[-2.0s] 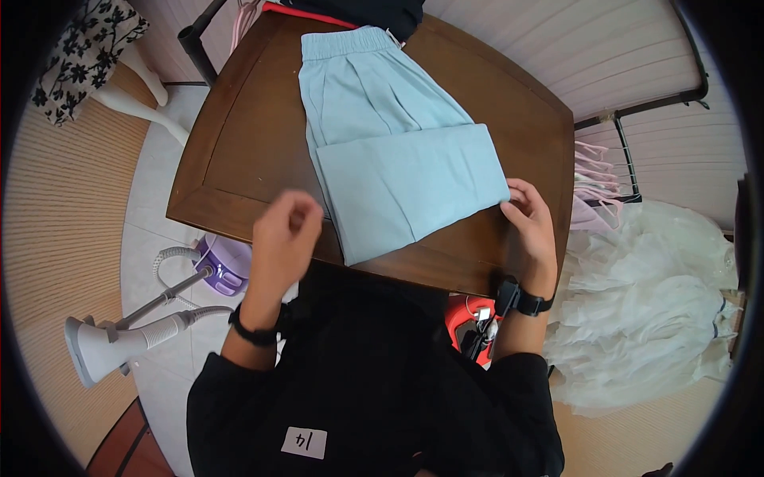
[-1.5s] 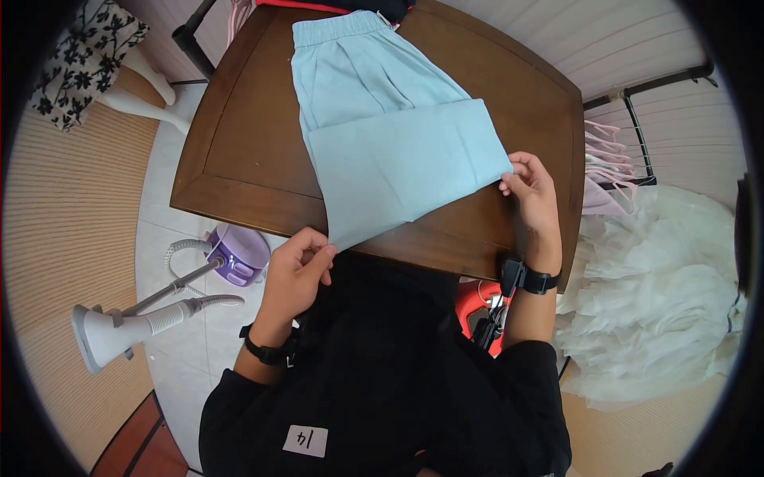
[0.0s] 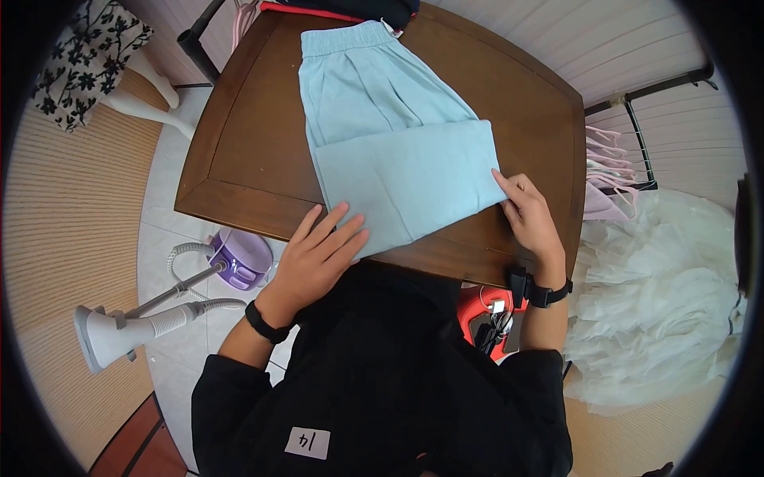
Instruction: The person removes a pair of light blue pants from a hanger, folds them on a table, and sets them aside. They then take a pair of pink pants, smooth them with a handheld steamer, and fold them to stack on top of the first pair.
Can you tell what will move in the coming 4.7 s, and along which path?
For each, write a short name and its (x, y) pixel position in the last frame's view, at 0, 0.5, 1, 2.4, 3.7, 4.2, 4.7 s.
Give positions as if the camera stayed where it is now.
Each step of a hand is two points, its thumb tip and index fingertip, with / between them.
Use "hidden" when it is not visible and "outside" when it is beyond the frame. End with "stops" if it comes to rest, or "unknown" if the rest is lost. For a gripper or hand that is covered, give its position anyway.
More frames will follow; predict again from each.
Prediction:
light blue pants: (392, 149) (402, 170) (394, 186) (420, 118) (502, 100) (498, 103) (522, 111)
left hand: (349, 259)/(365, 234) (332, 261)/(366, 247) (327, 255)/(333, 236) (345, 136)/(334, 116) (489, 98)/(484, 101) (448, 67)/(429, 58) (482, 98)/(468, 78)
right hand: (507, 205)/(495, 172) (510, 235)/(494, 195) (516, 213)/(507, 196) (489, 142)/(500, 113) (545, 138)/(549, 134) (552, 141)/(556, 137) (548, 142)/(561, 128)

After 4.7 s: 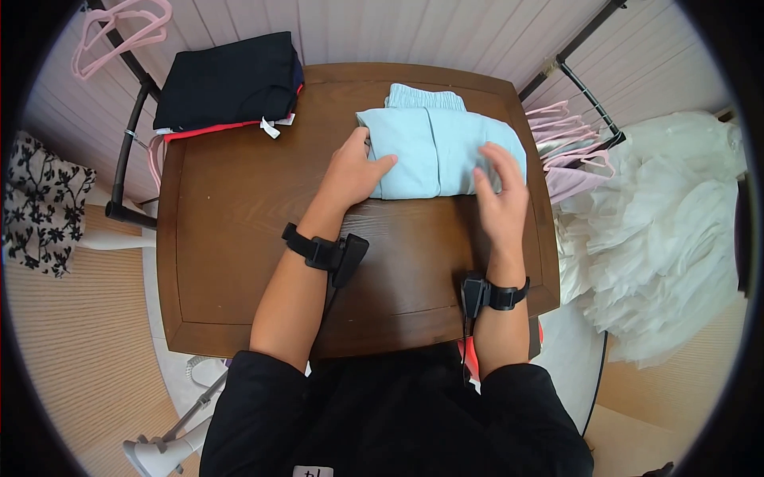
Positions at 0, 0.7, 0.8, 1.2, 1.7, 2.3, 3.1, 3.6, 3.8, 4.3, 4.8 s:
light blue pants: (439, 148) (441, 144) (442, 143) (453, 120) (476, 84) (480, 91) stops
pink pants: (573, 182) (573, 182) (573, 182) (573, 182) (573, 182) (573, 182) (573, 182) (591, 180) (590, 176) (589, 177) (604, 194)
pink hanger: (581, 160) (581, 160) (581, 160) (581, 160) (581, 160) (581, 160) (581, 160) (591, 161) (589, 160) (589, 158) (607, 172)
left hand: (389, 157)/(371, 138) (386, 151)/(375, 136) (386, 150)/(374, 137) (378, 143)/(370, 136) (385, 146)/(385, 147) (392, 148)/(393, 152) (390, 150)/(391, 161) stops
right hand: (476, 174)/(485, 151) (442, 195)/(444, 154) (430, 200)/(432, 158) (428, 164)/(434, 131) (461, 119)/(462, 94) (521, 131)/(513, 134) (580, 163)/(575, 162) (575, 157)/(566, 159) (574, 157)/(568, 159) (573, 151)/(575, 152) (587, 153)/(589, 154)

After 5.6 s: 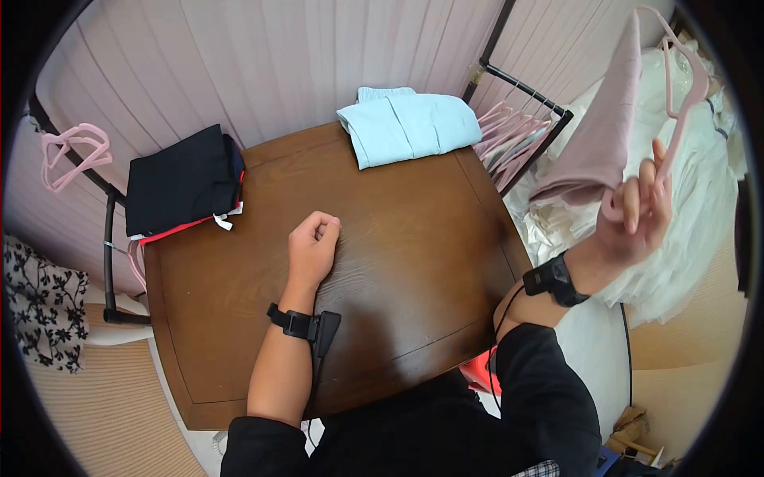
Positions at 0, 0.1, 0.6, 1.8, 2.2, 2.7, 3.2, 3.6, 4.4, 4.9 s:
pink pants: (597, 137) (597, 133) (576, 117) (561, 257) (285, 398) (299, 338) (303, 323) (292, 338) (316, 328) (322, 305)
pink hanger: (674, 101) (677, 98) (714, 123) hidden (189, 371) (187, 398) (170, 380) (170, 382) (231, 339) (287, 303)
left hand: (335, 220)/(334, 228) (336, 220)/(334, 228) (337, 220)/(336, 227) (330, 332)/(338, 298) outside/(172, 423) (218, 437)/(207, 417) (194, 420)/(184, 401) (207, 430)/(193, 409) (277, 420)/(253, 397) (324, 388)/(304, 361)
right hand: (660, 186)/(652, 136) (665, 202)/(659, 149) (685, 269)/(697, 210) unknown

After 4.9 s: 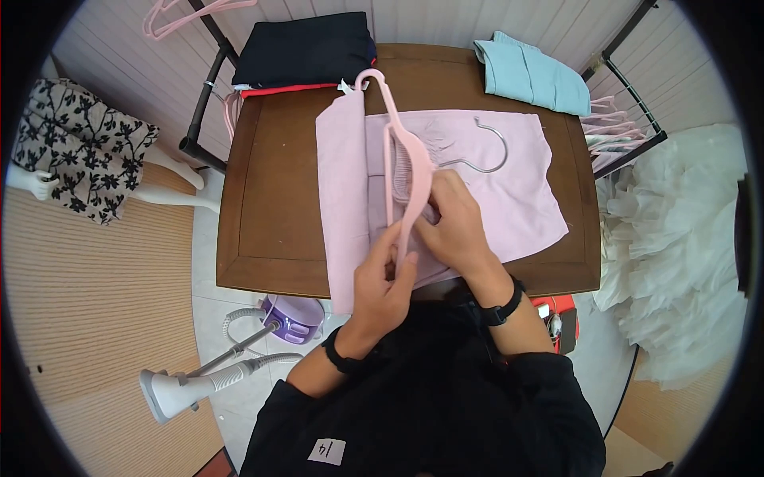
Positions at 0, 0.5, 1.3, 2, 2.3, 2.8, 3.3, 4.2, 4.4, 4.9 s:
pink pants: (442, 173) (442, 175) (449, 179) (443, 185) (441, 184) (440, 183) (420, 189) (391, 207) (354, 214) (318, 230)
pink hanger: (398, 169) (416, 180) (422, 184) (425, 185) (423, 186) (422, 187) (419, 181) (425, 185) (415, 188) (425, 189)
left hand: (411, 255)/(403, 222) (413, 236)/(422, 210) (409, 205)/(411, 192) (393, 212)/(405, 200) (387, 218)/(402, 210) (393, 232)/(402, 222) (346, 234)/(358, 217) (242, 265)/(242, 249) (109, 295)/(115, 264) (47, 323)/(42, 297)
right hand: (419, 211)/(419, 180) (422, 214)/(415, 187) (430, 199)/(432, 197) (434, 202)/(442, 198) (433, 201)/(434, 192) (433, 198)/(428, 186) (437, 194)/(430, 183) (445, 174)/(441, 193) (436, 176)/(434, 196) (446, 173)/(442, 192)

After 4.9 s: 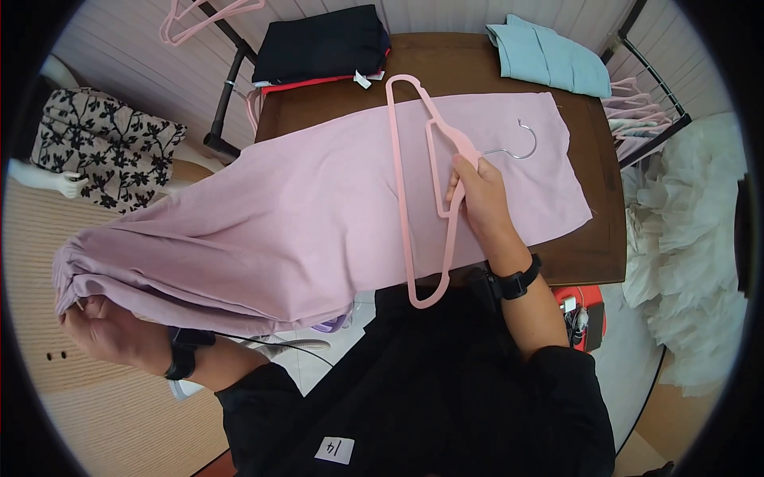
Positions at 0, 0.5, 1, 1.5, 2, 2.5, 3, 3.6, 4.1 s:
pink pants: (334, 215) (342, 214) (346, 221) (371, 226) (347, 217) (391, 209) (395, 199) (432, 192) (445, 186)
pink hanger: (438, 173) (466, 174) (543, 185) (591, 195) (586, 182) (594, 184) (596, 182) (591, 187) (599, 192)
left hand: (72, 299)/(69, 277) (85, 288)/(85, 267) (117, 273)/(116, 260) (154, 283)/(157, 272) (127, 197)/(130, 181) (187, 250)/(193, 238) (211, 227)/(203, 222) (326, 129)/(326, 114) (369, 93)/(368, 96)
right hand: (459, 156)/(456, 175) (500, 176)/(501, 190) (575, 187)/(567, 191) (617, 207)/(609, 205) (619, 198)/(607, 186) (625, 197)/(612, 187) (626, 194)/(613, 185) (623, 197)/(612, 190) (631, 199)/(622, 199)

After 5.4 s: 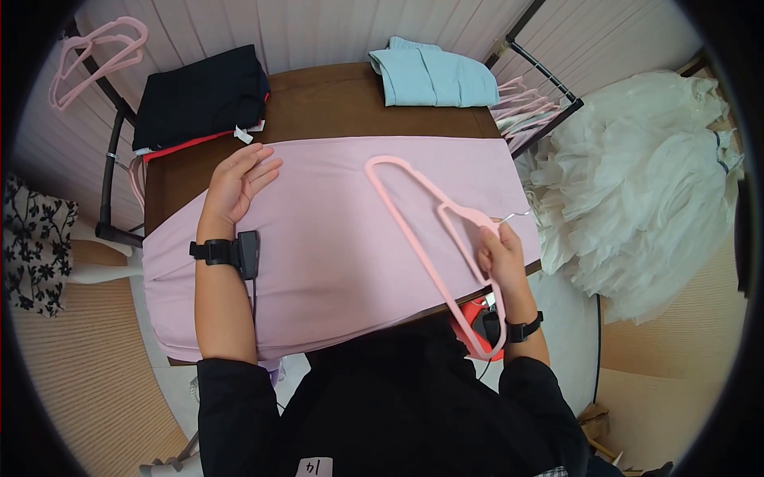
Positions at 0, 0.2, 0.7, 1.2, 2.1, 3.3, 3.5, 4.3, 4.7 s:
pink hanger: (454, 242) (490, 239) (565, 238) (390, 147) (85, 159) (171, 189) (103, 149) hidden hidden
left hand: (253, 151)/(262, 146) (251, 151)/(261, 145) (255, 151)/(264, 145) (385, 267)/(380, 223) (132, 142)/(132, 144) (24, 252)/(39, 186) (28, 272)/(23, 223) (43, 236)/(39, 208) (47, 222)/(48, 205)
right hand: (482, 228)/(477, 226) (515, 225)/(512, 228) (588, 234)/(584, 237) (443, 190)/(444, 127) (255, 229)/(243, 225) (329, 191)/(321, 199) (278, 121)/(269, 140) unknown

